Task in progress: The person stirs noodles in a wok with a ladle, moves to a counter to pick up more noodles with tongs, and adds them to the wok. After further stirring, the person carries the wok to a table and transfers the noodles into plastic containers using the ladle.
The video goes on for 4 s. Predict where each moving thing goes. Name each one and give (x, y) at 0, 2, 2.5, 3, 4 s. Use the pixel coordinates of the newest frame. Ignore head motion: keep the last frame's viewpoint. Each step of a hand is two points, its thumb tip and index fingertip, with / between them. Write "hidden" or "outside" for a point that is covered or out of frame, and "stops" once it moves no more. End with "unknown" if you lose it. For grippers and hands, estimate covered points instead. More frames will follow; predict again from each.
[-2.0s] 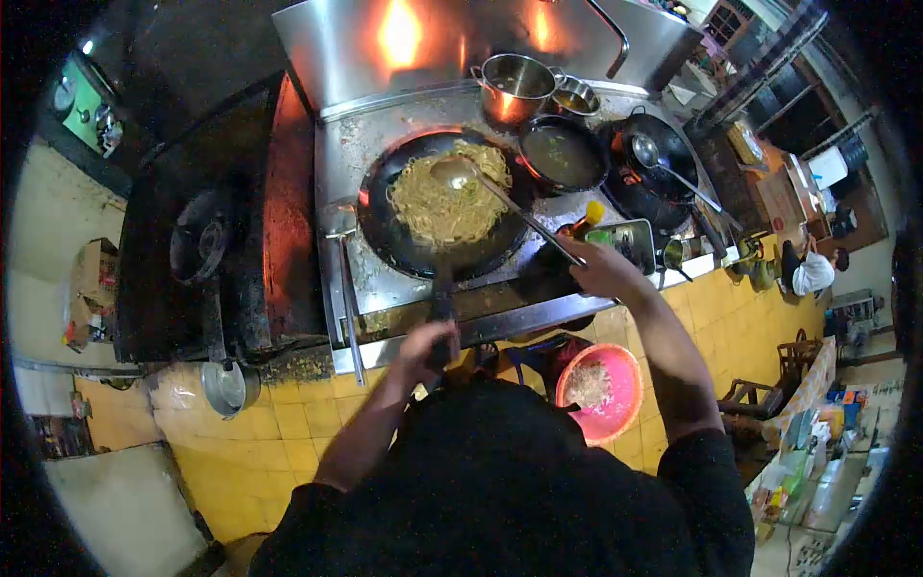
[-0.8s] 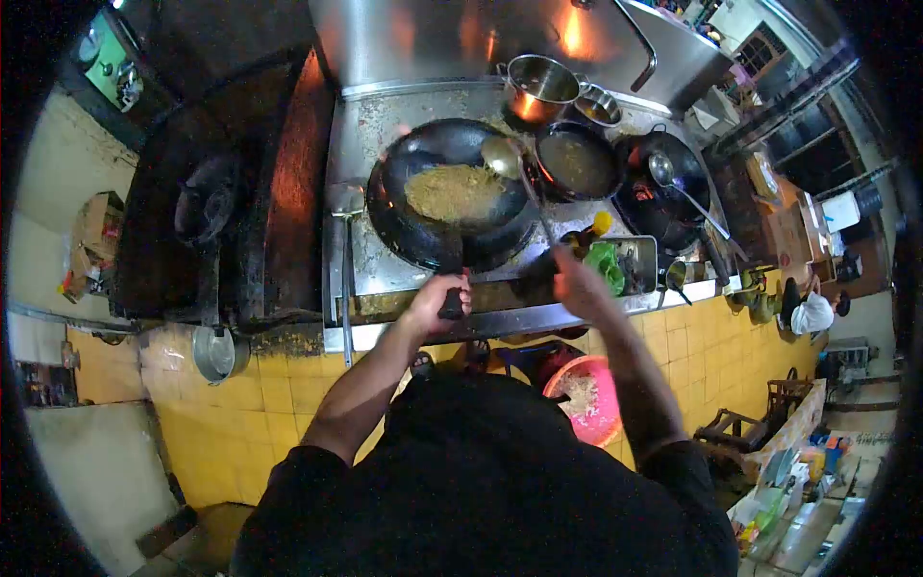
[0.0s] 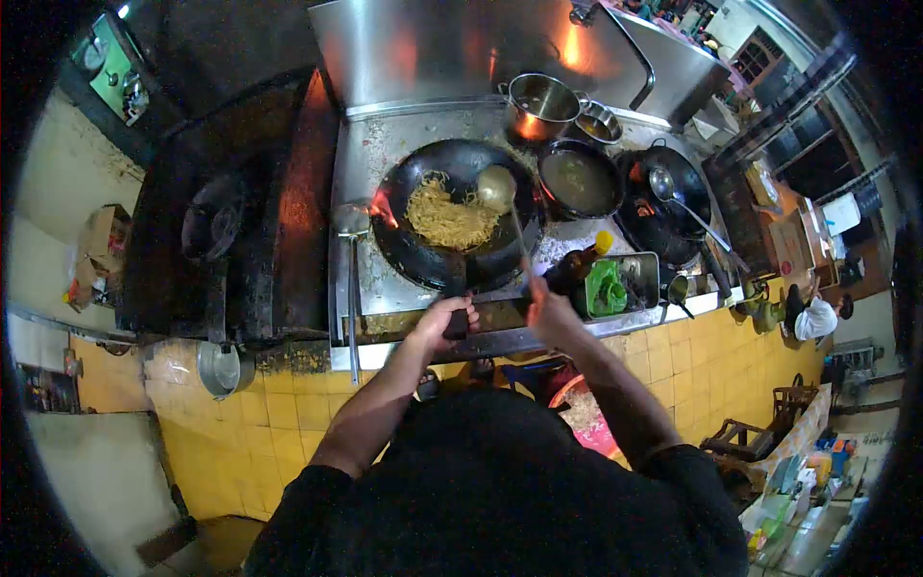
black wok with handle: (456, 213) (457, 227) (456, 226) (454, 235) (458, 217)
long steel ladle: (515, 231) (510, 300) (522, 280) (488, 282) (520, 265)
left hand: (467, 295)/(472, 296) (448, 347)/(451, 340) (453, 344)/(453, 339) (450, 383)/(447, 386) (466, 333)/(469, 325)
right hand: (538, 303)/(534, 279) (588, 379)/(558, 332) (571, 355)/(560, 320) (561, 370)/(539, 325) (559, 368)/(560, 334)

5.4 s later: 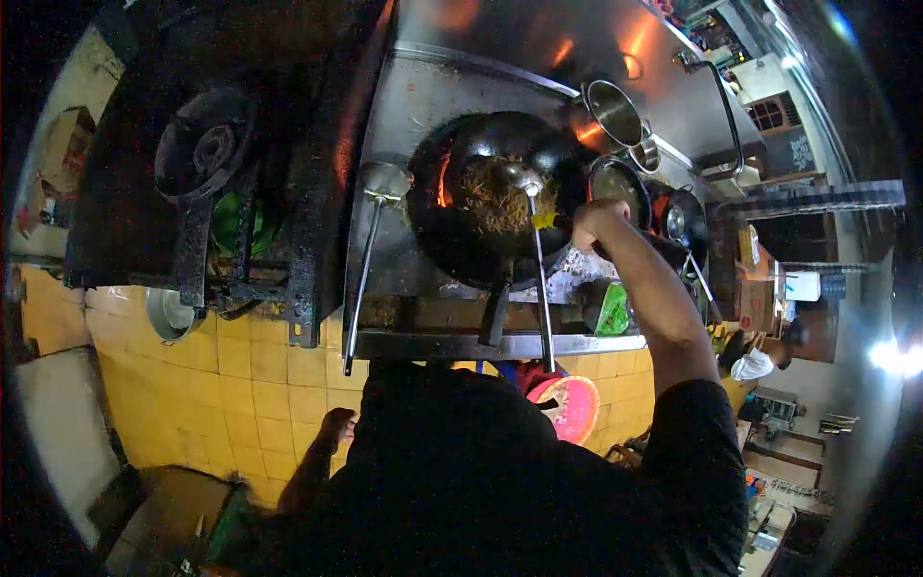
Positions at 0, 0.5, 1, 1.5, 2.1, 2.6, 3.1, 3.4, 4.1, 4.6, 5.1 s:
black wok with handle: (505, 199) (505, 199) (505, 199) (505, 199) (504, 199) (512, 214) (522, 231) (528, 228) (527, 220) (518, 213) (503, 234)
long steel ladle: (538, 260) (538, 260) (538, 260) (538, 260) (550, 266) (587, 266) (586, 302) (583, 303) (606, 331) (551, 289) (564, 362)
dark sauce bottle with yellow cap: (580, 228) (602, 245) (661, 294) (617, 299) stops
stir-fried noodles: (500, 196) (500, 196) (500, 196) (500, 196) (507, 191) (508, 206) (535, 201) (526, 229) (524, 224) (495, 214) (478, 234)
left hand: (353, 411)/(355, 409) (332, 384)/(336, 383) (378, 384)/(376, 382) (475, 304)/(472, 304) (508, 299)/(513, 297) (517, 328)/(515, 331) (506, 375)/(504, 377) (532, 349)/(530, 352) (528, 348)/(527, 345) (530, 324)/(529, 315) (408, 398)/(427, 390)
right hand: (596, 250)/(598, 233) (601, 253)/(605, 239) (652, 279)/(660, 272) (604, 282)/(614, 281) (575, 343)/(583, 314) (604, 317)/(602, 316) (615, 386)/(617, 354) (610, 381)/(614, 352) (637, 394)/(641, 360) (562, 379)/(575, 350) (535, 463)/(552, 444)

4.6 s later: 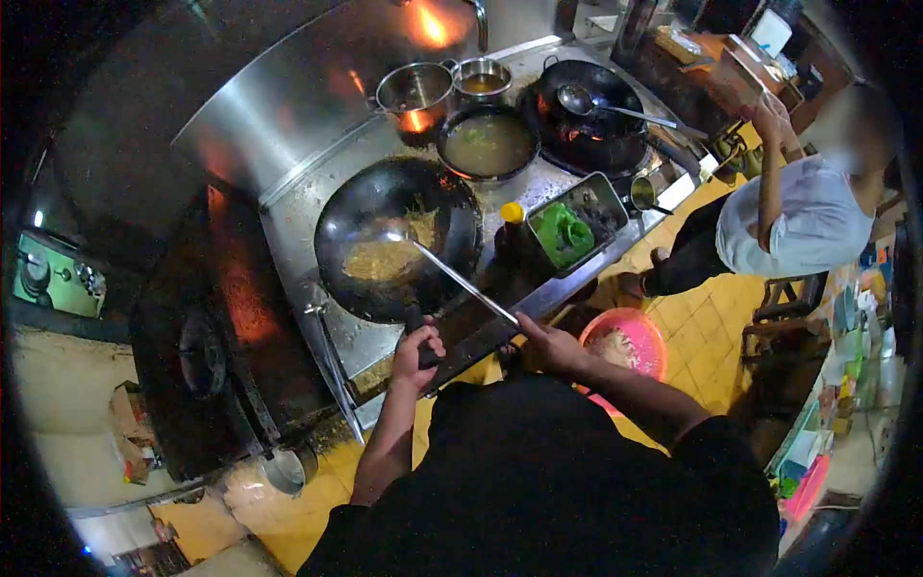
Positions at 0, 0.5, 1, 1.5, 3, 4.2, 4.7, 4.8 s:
black wok with handle: (398, 239) (377, 274) (555, 356) (741, 416) (826, 181) (826, 163) (801, 114) (791, 101)
long steel ladle: (454, 277) (469, 341) (604, 490) (734, 475) (839, 195) (840, 177) (819, 129) (811, 116)
stir-fried noodles: (388, 254) (373, 284) (529, 353) (721, 416) (818, 186) (820, 171) (795, 122) (785, 108)
left hand: (429, 327)/(428, 319) (337, 442)/(360, 431) (441, 543)/(453, 516) (692, 520)/(691, 508) (841, 204)/(838, 206) (845, 183)/(843, 186) (828, 144)/(825, 145) (824, 133)/(820, 134)
right hand: (530, 344)/(518, 310) (513, 452)/(521, 424) (598, 565)/(599, 539) (604, 553)/(605, 544) (884, 385)/(884, 388) (891, 312)/(891, 315) (836, 190)/(838, 189) (829, 176)/(831, 176)

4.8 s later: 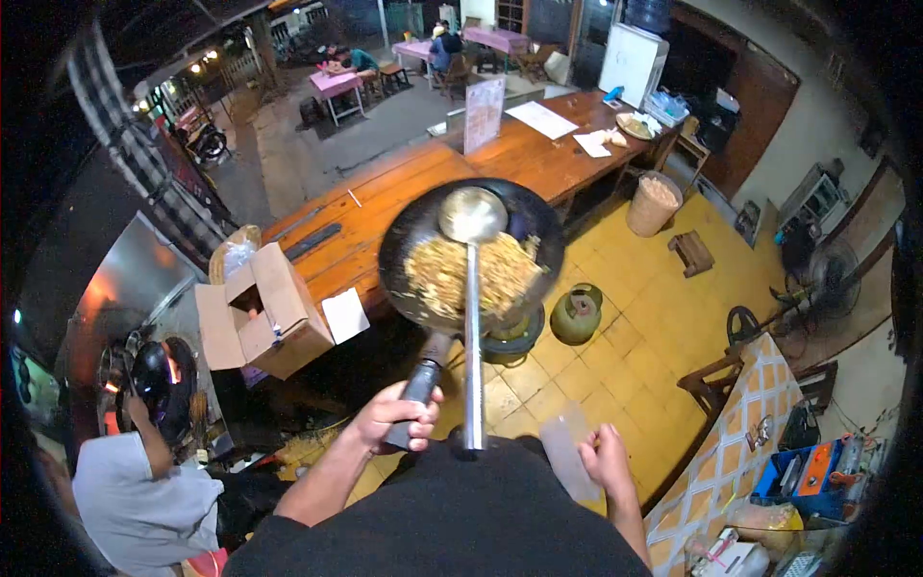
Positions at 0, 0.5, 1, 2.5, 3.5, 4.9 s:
black wok with handle: (470, 257) (370, 174) (362, 177) (373, 173) (593, 335) hidden
long steel ladle: (473, 310) (381, 222) (383, 209) (381, 208) (541, 364) hidden
stir-fried noodles: (472, 274) (377, 185) (371, 183) (383, 183) (583, 355) hidden
clear plastic container: (570, 457) (487, 223) (497, 197) (539, 166) hidden (546, 162)
clear plastic container: (570, 460) (489, 217) (496, 190) (519, 174) stops
left hand: (420, 406)/(437, 394) (380, 304)/(388, 293) (403, 258)/(406, 260) (375, 273)/(388, 269) (452, 404)/(482, 411) unknown
right hand: (584, 439)/(597, 436) (506, 210)/(511, 207) (514, 179)/(519, 179) (529, 166)/(529, 170) unknown

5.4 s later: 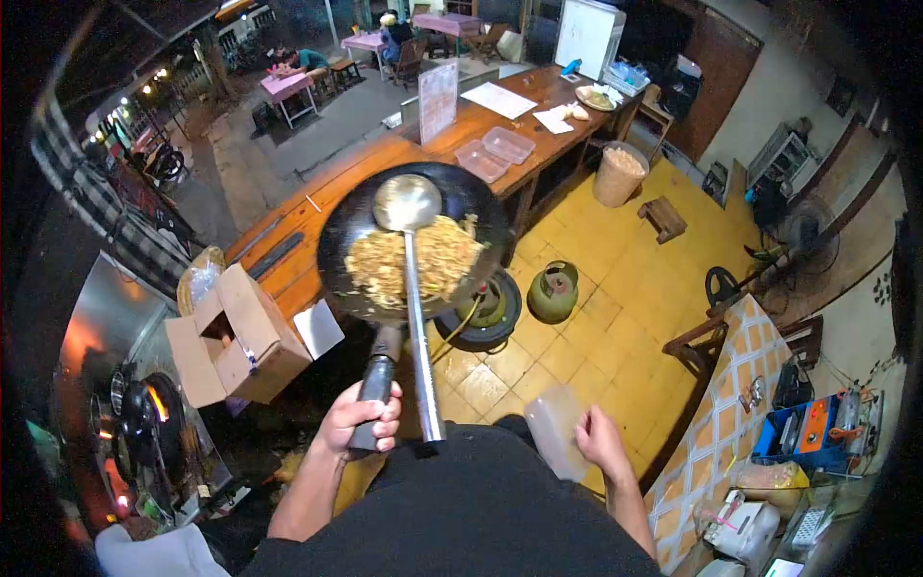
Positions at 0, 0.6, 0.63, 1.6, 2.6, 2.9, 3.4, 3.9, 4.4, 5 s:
black wok with handle: (412, 241) (314, 184) (313, 184) (327, 183) (398, 287) (421, 286) (470, 285) (416, 278) (387, 274) (397, 244)
long steel ladle: (415, 303) (331, 224) (331, 223) (348, 216) (469, 242) (530, 305) (580, 275) (532, 254) (493, 267) (496, 220)
stir-fried noodles: (412, 260) (324, 191) (322, 191) (337, 189) (404, 305) (424, 309) (487, 292) (426, 272) (395, 266) (404, 228)
clear plastic container: (557, 430) (451, 193) (450, 193) (449, 179) stops
clear plastic container: (557, 433) (452, 184) (451, 185) (423, 202) stops
left hand: (377, 403)/(397, 387) (344, 290)/(352, 282) (348, 287)/(354, 280) (368, 265)/(374, 265) (497, 402)/(481, 394) (534, 388)/(514, 375) (572, 372)/(559, 368) (512, 373)/(501, 368) (470, 367)/(462, 362) (476, 336)/(469, 331)
right hand: (580, 421)/(587, 421) (471, 179)/(472, 176) (469, 178)/(470, 174) (464, 164)/(469, 164) (581, 275)/(551, 252) (604, 307)/(576, 310) (636, 272)/(614, 276) (609, 245)/(573, 254) (574, 273)/(540, 269) (574, 232)/(537, 228)

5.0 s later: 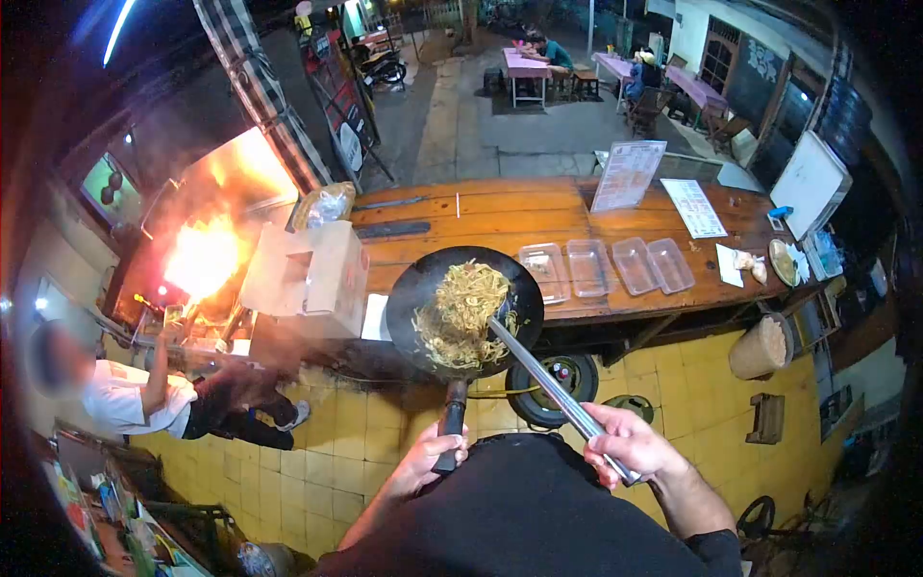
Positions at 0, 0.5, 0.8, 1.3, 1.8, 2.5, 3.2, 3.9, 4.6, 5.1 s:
long steel ladle: (537, 372) (540, 338) (564, 301) (601, 327) (580, 331) (581, 310) (607, 286) (599, 320) (579, 230) (541, 193)
stir-fried noodles: (464, 312) (456, 330) (453, 329) (451, 328) (455, 324) (456, 324) (455, 327) (458, 325) (458, 322) (459, 317)
left hand: (460, 437)/(463, 427) (459, 437)/(460, 427) (450, 434)/(452, 425) (452, 443)/(453, 431) (457, 441)/(457, 428) (455, 439)/(455, 427) (454, 441)/(454, 429) (458, 439)/(458, 428) (469, 438)/(467, 427) (493, 431)/(489, 420)
right hand: (591, 442)/(570, 407) (617, 421)/(592, 383) (649, 399)/(625, 354) (639, 395)/(628, 358) (597, 392)/(597, 371) (615, 385)/(611, 347) (665, 335)/(647, 312) (645, 399)/(644, 363) (643, 255)/(618, 244) (586, 156)/(564, 169)

